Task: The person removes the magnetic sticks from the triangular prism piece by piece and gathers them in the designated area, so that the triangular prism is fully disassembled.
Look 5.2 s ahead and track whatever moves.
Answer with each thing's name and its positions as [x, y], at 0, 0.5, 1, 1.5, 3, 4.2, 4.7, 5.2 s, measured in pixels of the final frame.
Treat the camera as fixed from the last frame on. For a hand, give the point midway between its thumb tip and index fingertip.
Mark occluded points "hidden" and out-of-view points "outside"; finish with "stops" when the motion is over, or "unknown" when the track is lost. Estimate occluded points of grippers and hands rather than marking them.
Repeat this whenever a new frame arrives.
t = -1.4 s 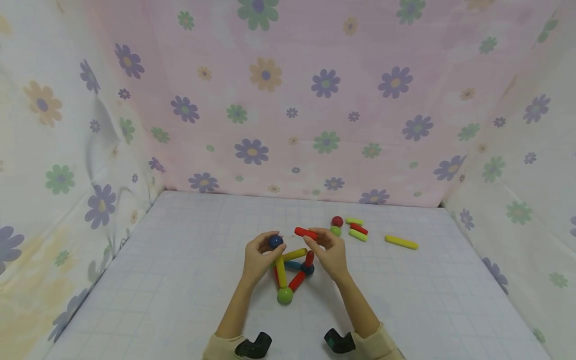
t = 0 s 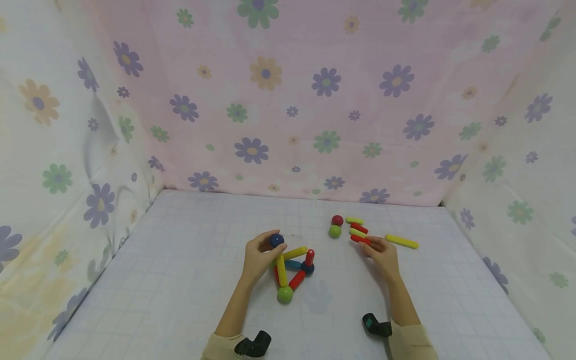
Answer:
magnetic stick-and-ball structure: [285, 270] [285, 270] [285, 269] [285, 269] [281, 263] [278, 245] [276, 244] [272, 243]
long yellow magnetic stick: [294, 253] [293, 253] [293, 252] [294, 253] [291, 248] [287, 236] [285, 237] [283, 238]
dark blue magnetic ball: [308, 268] [308, 267] [308, 267] [307, 267] [303, 263] [297, 255] [293, 258] [288, 260]
left hand: [288, 238] [287, 238] [287, 238] [287, 239] [282, 243] [276, 254] [271, 254] [291, 256]
right hand: [369, 242] [369, 240] [371, 241] [349, 241] [312, 257] [314, 256] [312, 259] [308, 261]

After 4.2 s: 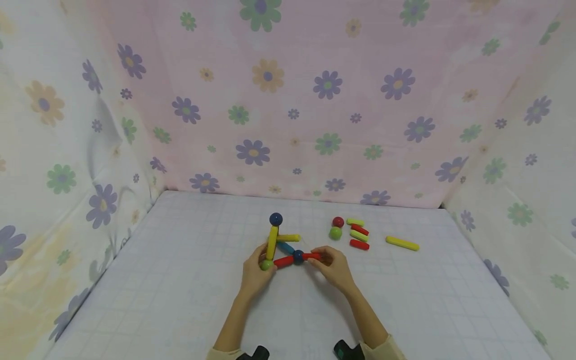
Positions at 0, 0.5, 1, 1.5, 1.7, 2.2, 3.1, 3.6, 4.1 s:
short red magnetic stick: [312, 256] [310, 260] [304, 262] [302, 263] [302, 263] [303, 263] [303, 262] [321, 257] [344, 254]
dark blue magnetic ball: [298, 257] [295, 260] [289, 262] [285, 263] stops
left hand: [277, 256] [272, 255] [292, 258] [292, 261] [293, 261] stops
right hand: [315, 258] [313, 261] [309, 263] [306, 264] [305, 265] [306, 264] [308, 263] [326, 258] [351, 254]

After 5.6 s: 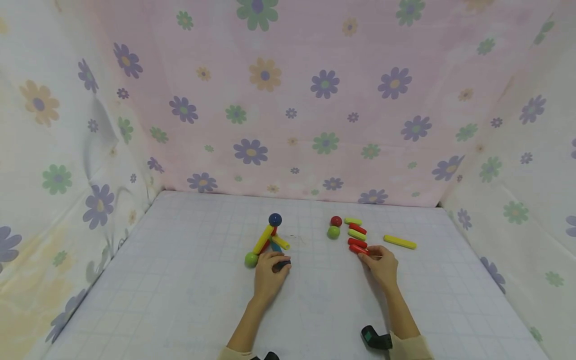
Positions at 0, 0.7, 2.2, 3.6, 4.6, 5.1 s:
magnetic stick-and-ball structure: [268, 245] [268, 246] [278, 251] stops
long yellow magnetic stick: [280, 242] [280, 242] [290, 246] stops
dark blue magnetic ball: [281, 264] [281, 265] [294, 272] [297, 274] stops
left hand: [295, 263] [295, 263] [305, 272] [277, 248] [281, 248] [282, 250]
right hand: [370, 252] [370, 251] [296, 249] [298, 251] [294, 261] [297, 262]

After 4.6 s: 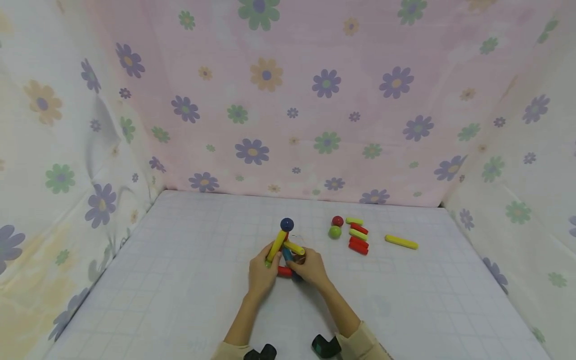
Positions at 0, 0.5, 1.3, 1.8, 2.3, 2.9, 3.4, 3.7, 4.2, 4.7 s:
magnetic stick-and-ball structure: [283, 252] [282, 252] [285, 256] [285, 256] [289, 261] stops
long yellow magnetic stick: [294, 247] [294, 247] [297, 253] [298, 252] [302, 250] [303, 250] [304, 251] [304, 251] [307, 247] [318, 246]
dark blue magnetic ball: [298, 275] [298, 276] [302, 281] [301, 282] [311, 280] [316, 277] stops
right hand: [295, 261] [299, 262] [304, 260] [304, 262] [301, 252] [306, 251] [308, 251] [309, 251] [313, 247] [323, 246]

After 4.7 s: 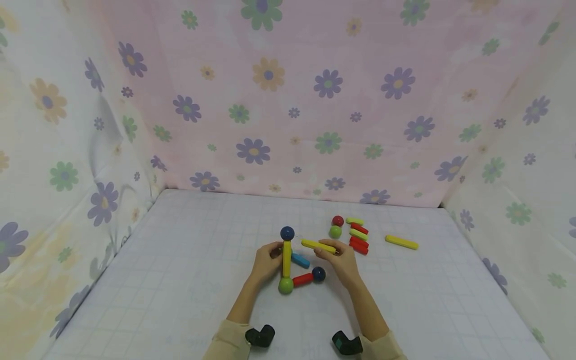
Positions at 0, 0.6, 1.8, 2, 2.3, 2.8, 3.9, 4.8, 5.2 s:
long yellow magnetic stick: [319, 246] [354, 249] [404, 249] stops
right hand: [324, 246] [360, 248] [411, 249] [414, 248] [416, 248] [420, 248] [349, 249] [320, 275] [319, 275]

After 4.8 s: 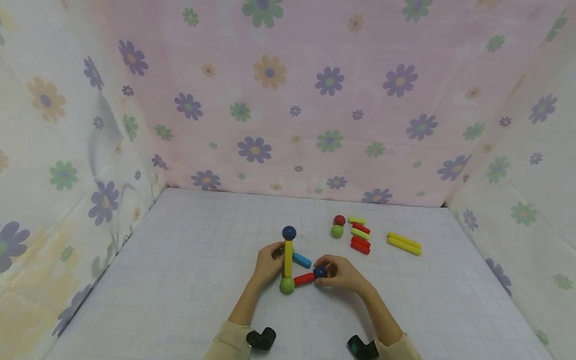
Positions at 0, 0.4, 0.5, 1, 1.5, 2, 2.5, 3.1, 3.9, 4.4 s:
magnetic stick-and-ball structure: [292, 263] [294, 262] [294, 261] [299, 248] [297, 243] stops
dark blue magnetic ball: [320, 273] [321, 271] [321, 271] [323, 264] [318, 260] [318, 262] [318, 262] [317, 263] [333, 250] [336, 245]
left hand: [290, 250] [291, 249] [291, 247] [293, 248] [299, 257] stops
right hand: [321, 275] [320, 275] [321, 274] [322, 267] [317, 261] [315, 263] [315, 264] [314, 264] [331, 249] [340, 244]

